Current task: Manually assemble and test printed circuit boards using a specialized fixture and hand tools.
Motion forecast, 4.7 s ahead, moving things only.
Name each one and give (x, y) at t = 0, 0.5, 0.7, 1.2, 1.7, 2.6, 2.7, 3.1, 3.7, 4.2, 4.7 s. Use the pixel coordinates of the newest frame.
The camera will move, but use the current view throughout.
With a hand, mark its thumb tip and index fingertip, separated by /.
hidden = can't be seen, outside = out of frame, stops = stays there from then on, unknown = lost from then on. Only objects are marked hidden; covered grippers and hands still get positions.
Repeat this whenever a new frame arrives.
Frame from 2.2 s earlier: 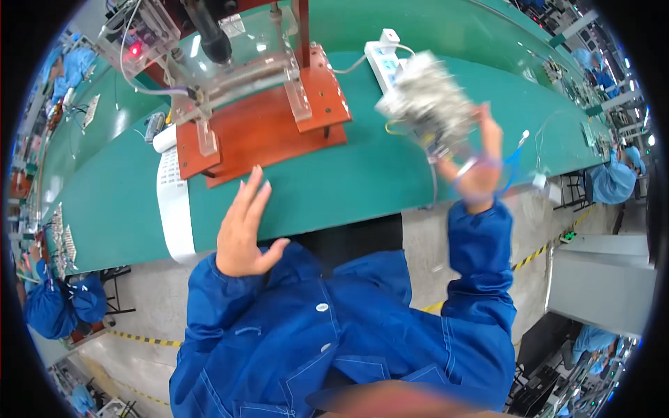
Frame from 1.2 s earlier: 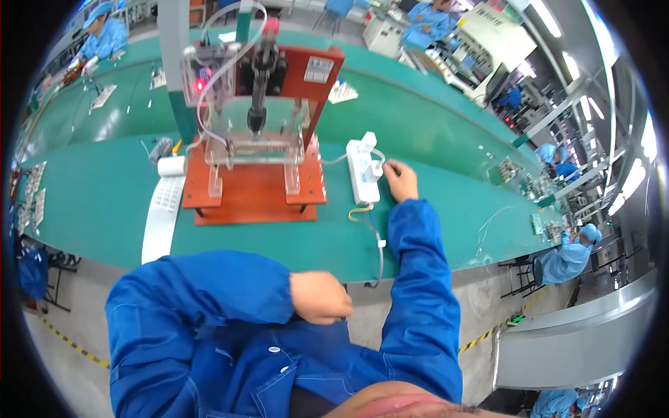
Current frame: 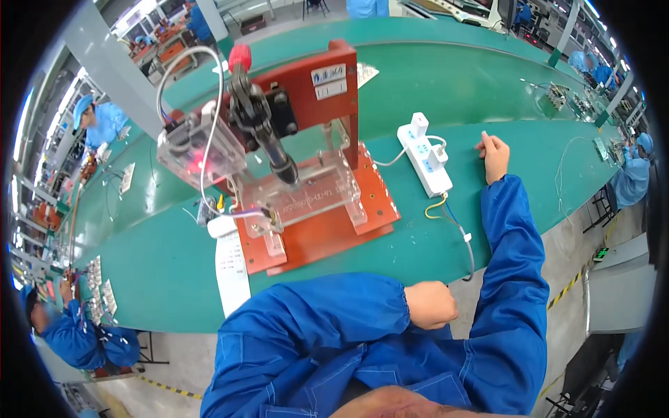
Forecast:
left hand: (441, 321)/(441, 315) (442, 321)/(443, 315) (452, 324)/(454, 319) (366, 336)/(389, 344) (390, 379)/(411, 382) (348, 364)/(378, 370) (372, 415)/(394, 415) (450, 310)/(435, 299) (439, 294)/(427, 285) unknown
right hand: (481, 136)/(477, 149) (497, 135)/(492, 148) (497, 136)/(491, 147) (498, 135)/(493, 145) (497, 136)/(492, 145) (494, 133)/(489, 144) (492, 133)/(487, 144) (491, 133)/(486, 144) (487, 132)/(502, 151) stops

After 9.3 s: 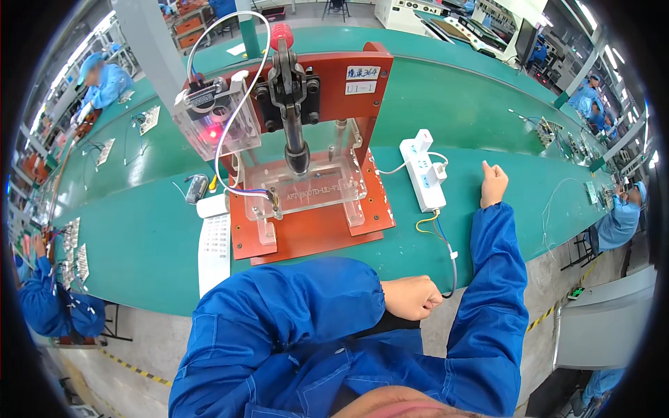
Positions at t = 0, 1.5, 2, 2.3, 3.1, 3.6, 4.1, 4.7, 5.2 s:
left hand: (426, 309)/(416, 302) (423, 313)/(412, 305) (423, 314)/(412, 306) (422, 314)/(412, 306) (423, 314)/(412, 307) (422, 314)/(412, 307) (424, 314)/(413, 308) (438, 315)/(418, 314) (438, 315)/(418, 315)

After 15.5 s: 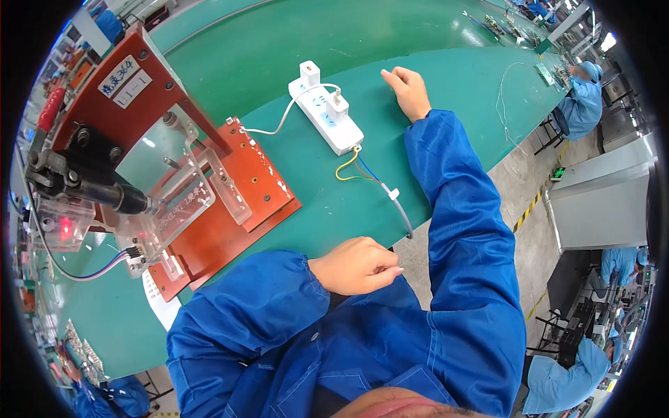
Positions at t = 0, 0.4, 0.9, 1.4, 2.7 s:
left hand: (397, 273)/(374, 274) (398, 272)/(381, 276) (396, 282)/(377, 283) (398, 280)/(374, 279) (335, 309)/(326, 315)
right hand: (384, 72)/(398, 89) (377, 90)/(385, 100) (372, 108)/(380, 111) (373, 113)/(380, 114) (349, 292)/(352, 293)

